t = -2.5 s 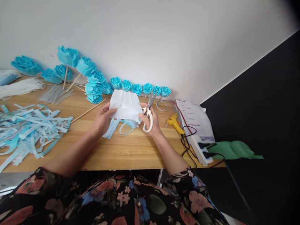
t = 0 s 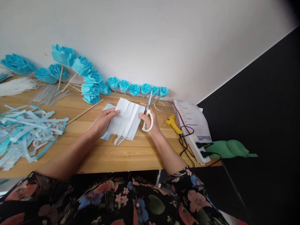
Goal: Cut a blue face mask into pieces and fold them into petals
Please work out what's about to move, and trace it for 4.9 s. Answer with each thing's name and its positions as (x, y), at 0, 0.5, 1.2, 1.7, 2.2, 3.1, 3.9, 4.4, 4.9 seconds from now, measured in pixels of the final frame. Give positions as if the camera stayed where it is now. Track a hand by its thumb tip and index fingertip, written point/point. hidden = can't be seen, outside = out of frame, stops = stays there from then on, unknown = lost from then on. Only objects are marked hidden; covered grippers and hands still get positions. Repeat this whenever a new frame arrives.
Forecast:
pleated pale blue face mask piece: (127, 119) (126, 122) (124, 123) (126, 123) (125, 122) (126, 113) (125, 111) (127, 108) (127, 105)
left hand: (121, 111)/(120, 115) (120, 110)/(120, 112) (119, 109)/(119, 112) (124, 115)/(123, 116) (121, 110)/(120, 113) (122, 114)/(122, 111) (120, 111)/(121, 107) (123, 114)/(125, 107) (121, 113)/(123, 109)

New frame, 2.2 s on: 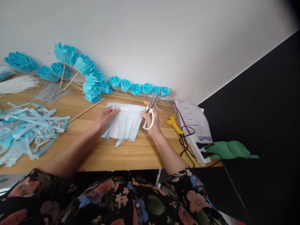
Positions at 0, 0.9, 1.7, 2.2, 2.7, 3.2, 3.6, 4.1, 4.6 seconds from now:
pleated pale blue face mask piece: (126, 121) (127, 113) (126, 110) (129, 107) (128, 104) (129, 104) (128, 102) (126, 103) (123, 107)
white-handled scissors: (150, 110) (149, 110) (145, 112) (147, 111) (151, 109) (151, 109) (147, 111) (148, 110) (141, 115)
left hand: (123, 109)/(121, 112) (123, 113)/(124, 110) (121, 110)/(122, 106) (124, 113)/(126, 106) (123, 112)/(124, 108) (123, 113)/(125, 106) (123, 113)/(124, 105) (123, 114)/(125, 108) (129, 118)/(130, 110)
right hand: (142, 111)/(144, 102) (140, 112)/(142, 103) (138, 113)/(137, 106) (139, 113)/(139, 105) (142, 112)/(142, 104) (142, 111)/(143, 104) (139, 114)/(139, 105) (139, 114)/(139, 105) (131, 121)/(132, 111)

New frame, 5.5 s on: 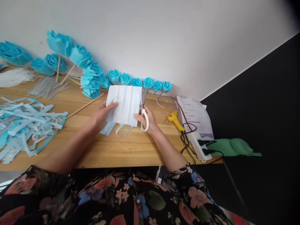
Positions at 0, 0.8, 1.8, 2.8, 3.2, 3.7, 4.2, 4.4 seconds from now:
pleated pale blue face mask piece: (124, 105) (126, 105) (125, 108) (97, 89) (91, 86) (106, 92) (103, 90) (103, 90)
white-handled scissors: (143, 111) (142, 111) (138, 113) (136, 117) (129, 120) (133, 119) stops
left hand: (119, 102)/(119, 102) (126, 113)/(126, 103) (127, 114)/(127, 111) (110, 96)/(106, 89) (105, 93)/(102, 86) (119, 104)/(117, 95) (119, 104)/(116, 97) (119, 104)/(117, 98)
right hand: (134, 115)/(135, 108) (133, 116)/(134, 109) (129, 120)/(129, 108) (131, 119)/(125, 114) (123, 125)/(121, 120) (124, 122)/(122, 117) (128, 120)/(124, 113) (128, 121)/(124, 114)

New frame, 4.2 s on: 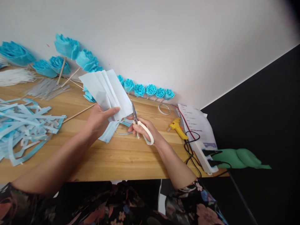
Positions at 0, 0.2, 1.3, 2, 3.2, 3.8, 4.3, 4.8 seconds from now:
pleated pale blue face mask piece: (108, 93) (108, 93) (107, 94) (107, 94) (110, 97) (110, 97) (110, 97) (112, 98)
left hand: (123, 108)/(120, 101) (124, 109)/(121, 102) (123, 109)/(123, 100) (124, 106)/(122, 107) (128, 113)/(126, 110) (127, 112)/(126, 110) (125, 109)/(123, 106) (126, 110)/(123, 104)
right hand: (132, 126)/(127, 119) (131, 126)/(127, 119) (130, 128)/(126, 121) (128, 129)/(129, 124) (128, 128)/(126, 124) (127, 128)/(125, 124) (128, 128)/(125, 123) (129, 129)/(134, 108)

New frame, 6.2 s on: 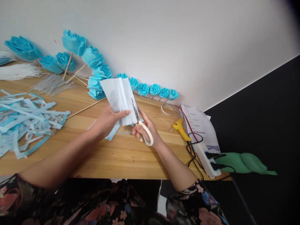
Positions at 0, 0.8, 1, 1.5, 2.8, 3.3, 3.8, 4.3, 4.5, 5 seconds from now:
pleated pale blue face mask piece: (120, 99) (117, 100) (117, 101) (119, 103) (121, 105) (121, 104) (122, 110) (123, 111) stops
left hand: (133, 111)/(131, 106) (128, 105)/(125, 98) (129, 107)/(125, 101) (130, 108)/(127, 103) (131, 111)/(128, 104) (130, 107)/(126, 102) (131, 109)/(126, 103) (133, 111)/(129, 106) stops
right hand: (133, 125)/(137, 107) (131, 125)/(136, 108) (130, 126)/(135, 109) (132, 127)/(135, 108) (131, 125)/(135, 108) (131, 125)/(135, 108) (130, 127)/(132, 110) (131, 126)/(133, 109) (131, 125)/(134, 109) (132, 126)/(137, 107)

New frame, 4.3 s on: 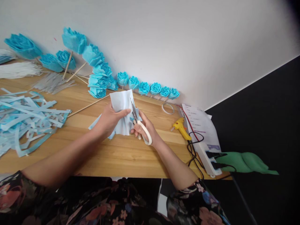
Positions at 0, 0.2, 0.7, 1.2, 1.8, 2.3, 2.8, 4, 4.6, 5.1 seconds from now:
pleated pale blue face mask piece: (123, 110) (123, 110) (124, 111) (124, 111) (122, 115) (124, 117) (125, 118) (123, 125) stops
left hand: (134, 110)/(129, 105) (133, 110)/(129, 106) (133, 110)/(129, 105) (133, 110)/(129, 104) (129, 105)/(124, 96) (130, 108)/(126, 96) (130, 109)/(126, 96) (132, 107)/(127, 110) stops

